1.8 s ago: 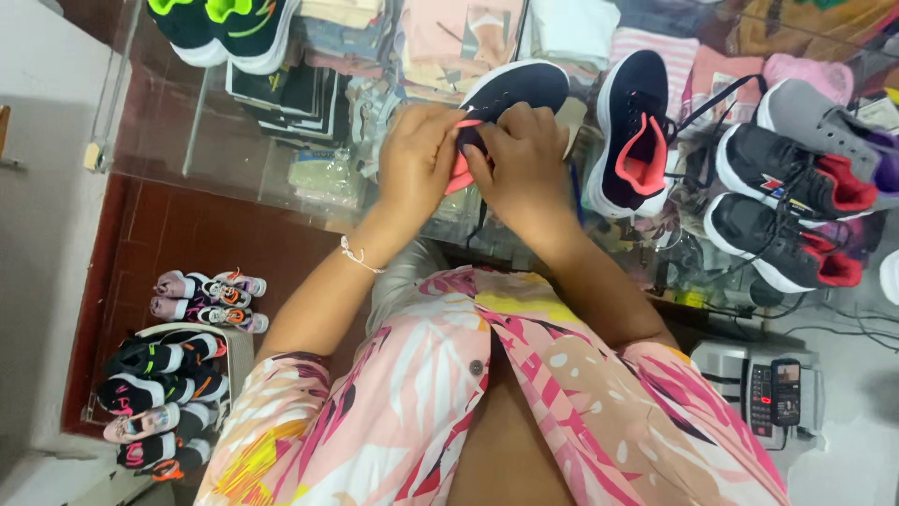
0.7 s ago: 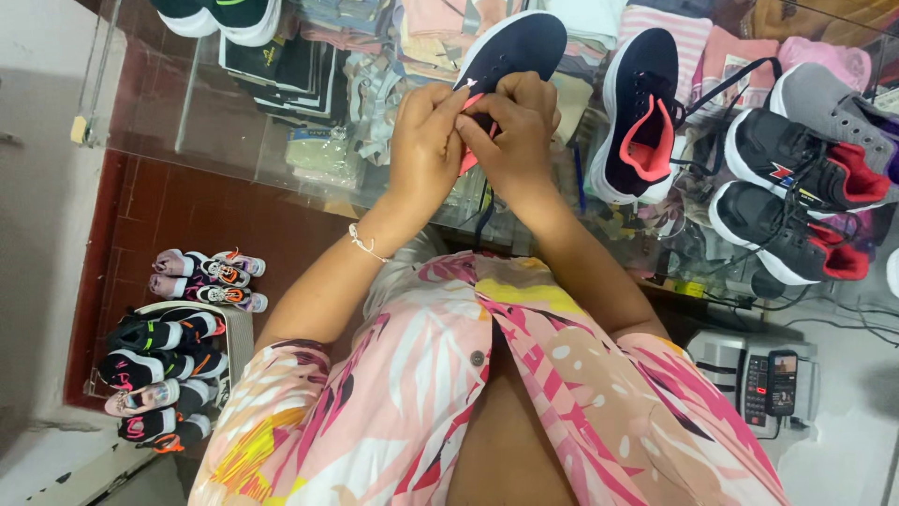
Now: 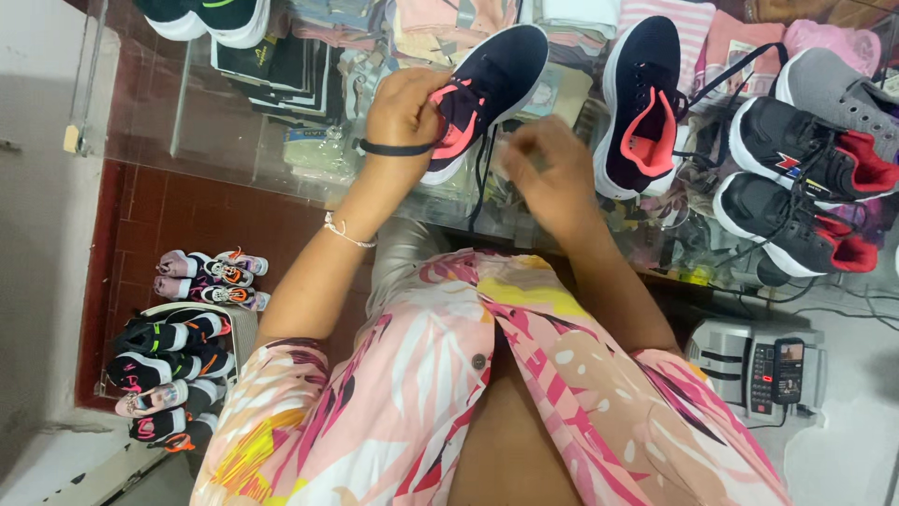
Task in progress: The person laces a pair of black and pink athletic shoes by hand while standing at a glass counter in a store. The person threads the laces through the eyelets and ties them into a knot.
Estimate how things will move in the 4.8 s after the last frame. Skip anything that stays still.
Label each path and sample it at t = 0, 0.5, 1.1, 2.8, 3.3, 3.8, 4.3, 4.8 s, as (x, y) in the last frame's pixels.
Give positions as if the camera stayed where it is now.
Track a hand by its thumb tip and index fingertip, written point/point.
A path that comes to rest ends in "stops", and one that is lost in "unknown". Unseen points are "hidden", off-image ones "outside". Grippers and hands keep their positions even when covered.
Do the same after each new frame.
black and pink sneaker: (480, 96) (480, 102) (479, 107) hidden (446, 139) (444, 143) (437, 147) (436, 141)
black shoelace: (457, 126) (527, 129) (498, 126) hidden (461, 93) (420, 73) (407, 101) (443, 94)
left hand: (422, 109)/(448, 78) (431, 120)/(453, 138) (457, 130)/(476, 116) unknown
right hand: (494, 160)/(504, 163) (596, 172)/(574, 179) (510, 136)/(522, 128) (461, 159)/(471, 94) (482, 83)/(463, 63) (426, 40)/(406, 41) (411, 113)/(427, 86) (484, 79)/(466, 70)

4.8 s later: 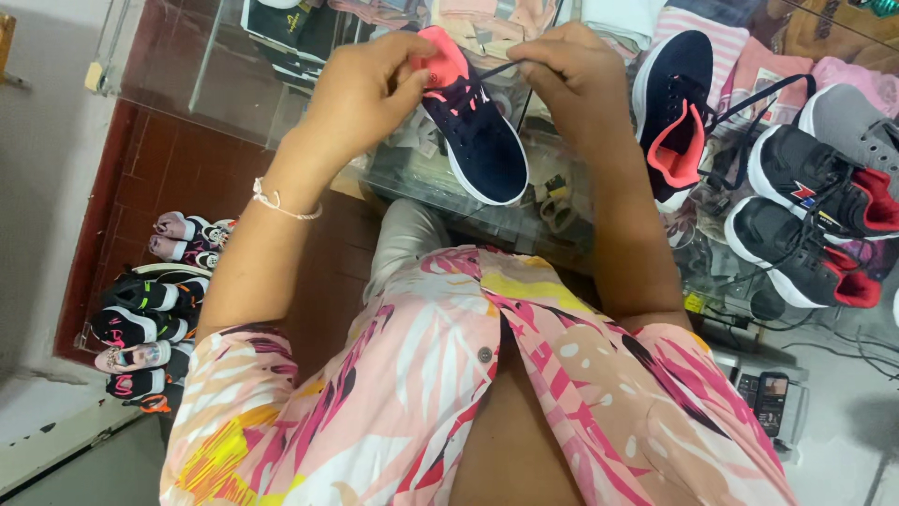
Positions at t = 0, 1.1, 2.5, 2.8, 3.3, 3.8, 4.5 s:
black and pink sneaker: (471, 121) (476, 116) (472, 125) (479, 125) (478, 120) (481, 115) (497, 130)
black shoelace: (485, 74) (454, 99) (449, 80) (463, 79) (469, 94) (467, 89) (463, 139)
left hand: (422, 78)/(433, 61) (461, 40)/(479, 51) (457, 89)/(438, 102) (452, 84)/(440, 98) (439, 94)/(437, 95) (445, 62)/(447, 66) (461, 121)/(440, 109)
right hand: (528, 64)/(512, 53) (427, 163)/(427, 161) (464, 83)/(453, 72) (471, 80)/(470, 80) (501, 93)/(497, 87) (487, 180)/(508, 98) (561, 141)/(489, 120)

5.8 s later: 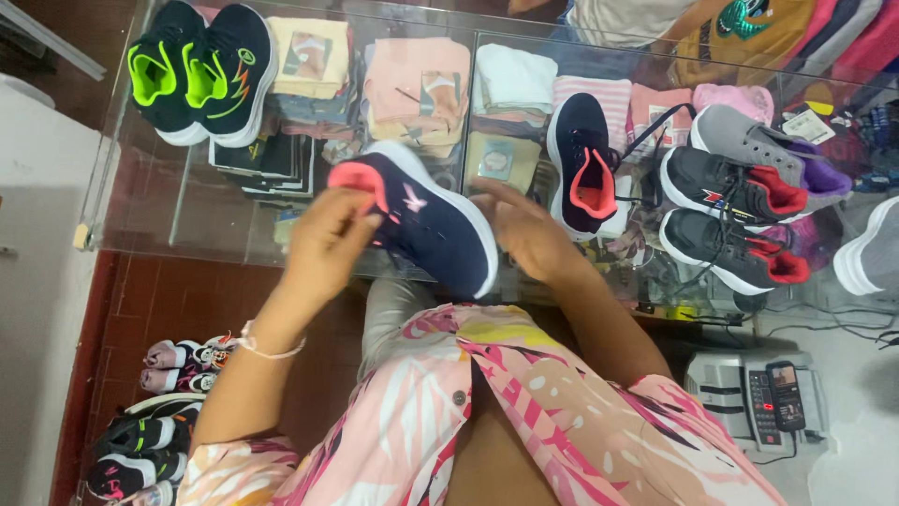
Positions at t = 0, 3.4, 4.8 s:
black and pink sneaker: (419, 218) (315, 172) (315, 172)
black and pink sneaker: (583, 166) (583, 166) (492, 217)
black shoelace: (386, 229) (310, 155) (310, 155)
black shoelace: (639, 141) (548, 182) (488, 236)
right hand: (496, 206)/(479, 173) (683, 188)/(668, 198) (537, 171)/(523, 162)

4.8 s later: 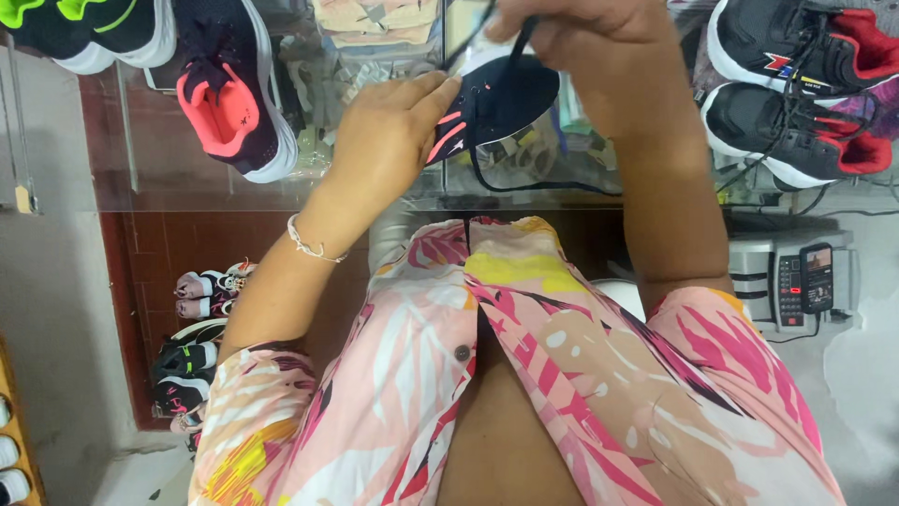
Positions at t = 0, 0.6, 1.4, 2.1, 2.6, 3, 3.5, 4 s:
black and pink sneaker: (485, 110) (490, 112) (500, 117) (476, 126) (485, 62) (499, 28) (427, 8) (441, 21)
black shoelace: (485, 134) (547, 159) (617, 187) (500, 160) (479, 102) (563, 103) (460, 193) (483, 126)
left hand: (437, 114)/(455, 79) (441, 118)/(465, 88) (437, 129)/(471, 103) (445, 129)/(469, 103) (427, 88)/(451, 53) (441, 78)/(451, 39) (366, 40)/outside (366, 73)/(386, 23)

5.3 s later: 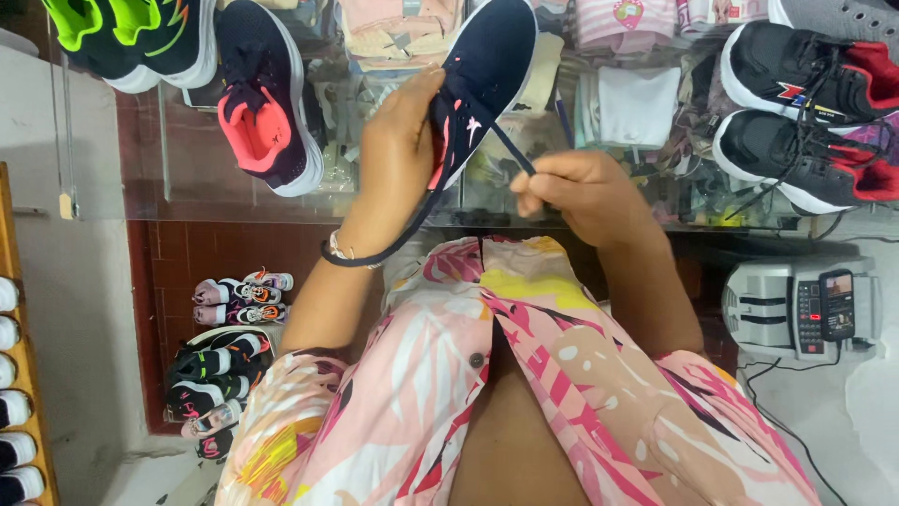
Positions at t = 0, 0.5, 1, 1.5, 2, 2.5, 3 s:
black and pink sneaker: (475, 90) (466, 108) (450, 116) (453, 121) (456, 117) stops
black shoelace: (513, 149) (632, 182) (578, 119) (499, 120) (494, 110) (494, 107) (519, 110)
left hand: (409, 116)/(439, 73) (427, 104)/(461, 76) (319, 145)/(343, 160) (418, 124)/(431, 122) (447, 111)/(462, 106) (447, 113)/(461, 114) (445, 111)/(454, 117)
right hand: (529, 182)/(513, 190) (846, 321)/(827, 328) (842, 194)/(850, 177) (486, 117)/(491, 107) (485, 111)/(483, 114) (482, 110)/(480, 109) (532, 124)/(532, 107)

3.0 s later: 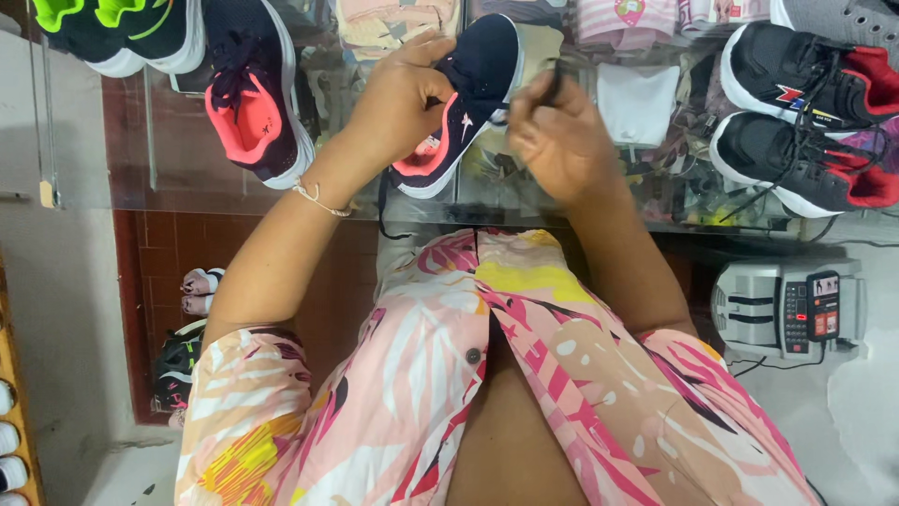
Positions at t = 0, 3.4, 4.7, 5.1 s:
black and pink sneaker: (457, 105) (502, 126) (482, 137) (511, 143)
black shoelace: (520, 101) (582, 61) (514, 142) (533, 88)
left hand: (443, 101)/(452, 108) (459, 92)/(472, 78) (492, 142)/(480, 129) (472, 109)/(466, 117)
right hand: (532, 117)/(533, 99) outside (498, 115)/(495, 119) (581, 65)/(536, 49)

